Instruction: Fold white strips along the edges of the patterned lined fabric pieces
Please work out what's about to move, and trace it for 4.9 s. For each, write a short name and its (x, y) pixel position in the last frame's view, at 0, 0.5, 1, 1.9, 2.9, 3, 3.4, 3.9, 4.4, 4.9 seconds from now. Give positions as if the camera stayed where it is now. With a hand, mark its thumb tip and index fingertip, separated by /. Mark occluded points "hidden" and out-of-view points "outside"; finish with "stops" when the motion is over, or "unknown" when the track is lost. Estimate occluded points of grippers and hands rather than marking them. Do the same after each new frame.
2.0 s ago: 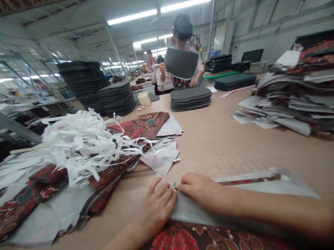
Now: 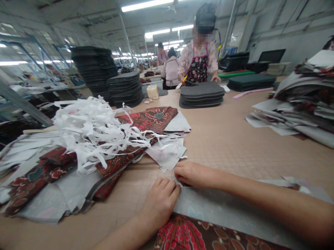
patterned fabric piece with white lining: (230, 212) (230, 212) (246, 211) (305, 227) (294, 213) hidden hidden hidden hidden hidden
thin white strip: hidden hidden hidden hidden hidden hidden hidden (161, 137) (143, 133) (169, 114)
right hand: (179, 177)/(179, 181) (182, 176)/(181, 176) (287, 198)/(275, 198) (307, 185)/(303, 186) (321, 167)/(313, 171) (329, 172)/(313, 174) (241, 218)/(220, 212) (174, 142)/(170, 142) (150, 132)/(150, 135) (203, 112)/(201, 116)

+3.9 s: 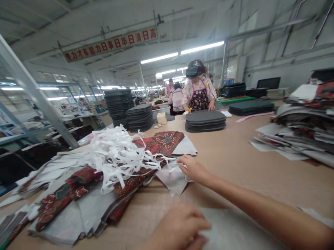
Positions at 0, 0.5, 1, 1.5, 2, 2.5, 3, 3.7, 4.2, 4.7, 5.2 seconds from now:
thin white strip: (170, 160) (154, 156) (176, 139) (263, 168) (245, 184) (247, 179) (244, 174) (250, 181) (235, 184) (231, 213) (228, 217)
left hand: (194, 214)/(203, 209) (145, 143)/(146, 134) (144, 148)/(148, 141) (146, 147)/(143, 136) (234, 183)/(234, 179) (209, 172)/(205, 170) (209, 176)/(204, 177) (244, 173)/(236, 174) (205, 176)/(200, 174) (189, 208)/(191, 212) (183, 214)/(186, 212)
right hand: (181, 165)/(178, 165) (161, 156)/(160, 158) (206, 138)/(205, 141) (248, 148)/(243, 154) (255, 187)/(249, 192) (289, 188)/(285, 189) (307, 173)/(294, 173) (263, 192)/(260, 203) (267, 193)/(263, 196) (276, 221)/(274, 224) (270, 222)/(268, 225)

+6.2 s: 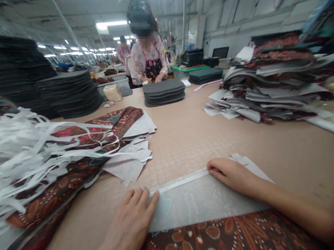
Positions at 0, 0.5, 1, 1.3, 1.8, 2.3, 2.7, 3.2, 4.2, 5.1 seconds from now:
patterned fabric piece with white lining: (204, 200) (206, 198) (215, 192) (216, 190) (214, 190) (214, 189) (211, 188) (221, 189) (204, 197) (206, 187)
thin white strip: (183, 181) (199, 173) (212, 168) (213, 167) (212, 167) (211, 168) (227, 161) hidden hidden hidden
left hand: (141, 208)/(158, 195) (189, 187)/(198, 178) (188, 185)/(203, 177) (188, 186)/(201, 177) (188, 185)/(201, 177) (189, 180)/(193, 184) (218, 166)/(214, 165) (234, 164)/(235, 163) (144, 198)/(154, 195) (147, 194)/(151, 194)
right hand: (212, 169)/(211, 174) (211, 170)/(209, 173) (240, 161)/(237, 163) (241, 159)/(236, 157) (241, 157)/(236, 157) (248, 168)/(238, 168) (247, 166)/(238, 166) (247, 161)/(239, 163) (241, 163)/(235, 168) (165, 187)/(163, 189)

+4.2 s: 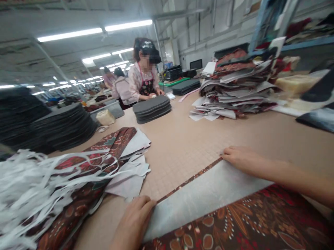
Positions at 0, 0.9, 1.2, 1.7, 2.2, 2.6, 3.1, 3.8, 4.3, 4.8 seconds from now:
patterned fabric piece with white lining: (204, 198) (197, 189) (198, 189) (195, 193) (192, 191) (190, 198) (189, 200) (188, 203) (193, 196) (214, 183)
left hand: (148, 211)/(157, 206) (150, 206)/(154, 205) (151, 206)/(153, 208) (143, 221)/(147, 216) (144, 219)/(148, 216) (144, 216)/(147, 216) (145, 216)/(147, 215) (144, 217)/(149, 207) (141, 222)/(150, 209) (183, 182)/(187, 182)
right hand: (226, 157)/(222, 163) (165, 195)/(164, 198) (161, 203)/(163, 205) (164, 203)/(162, 207) (154, 218)/(150, 217) (183, 197)/(176, 199) (147, 202)/(148, 204) (143, 204)/(144, 203) (172, 201)/(169, 201) (226, 157)/(224, 161)

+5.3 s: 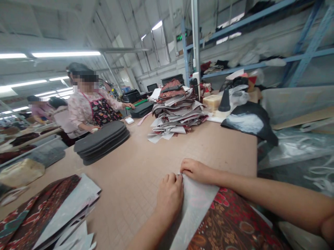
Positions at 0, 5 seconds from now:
patterned fabric piece with white lining: (193, 205) (243, 154)
left hand: (182, 183)/(182, 178) (165, 169)/(174, 138)

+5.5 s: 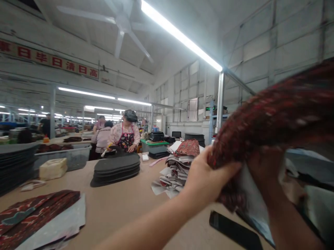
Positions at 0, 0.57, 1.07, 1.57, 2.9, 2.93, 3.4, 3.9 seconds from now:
patterned fabric piece with white lining: (266, 128) (195, 145) hidden hidden hidden hidden hidden hidden
left hand: (238, 161)/(229, 149) (178, 198)/(177, 192) unknown

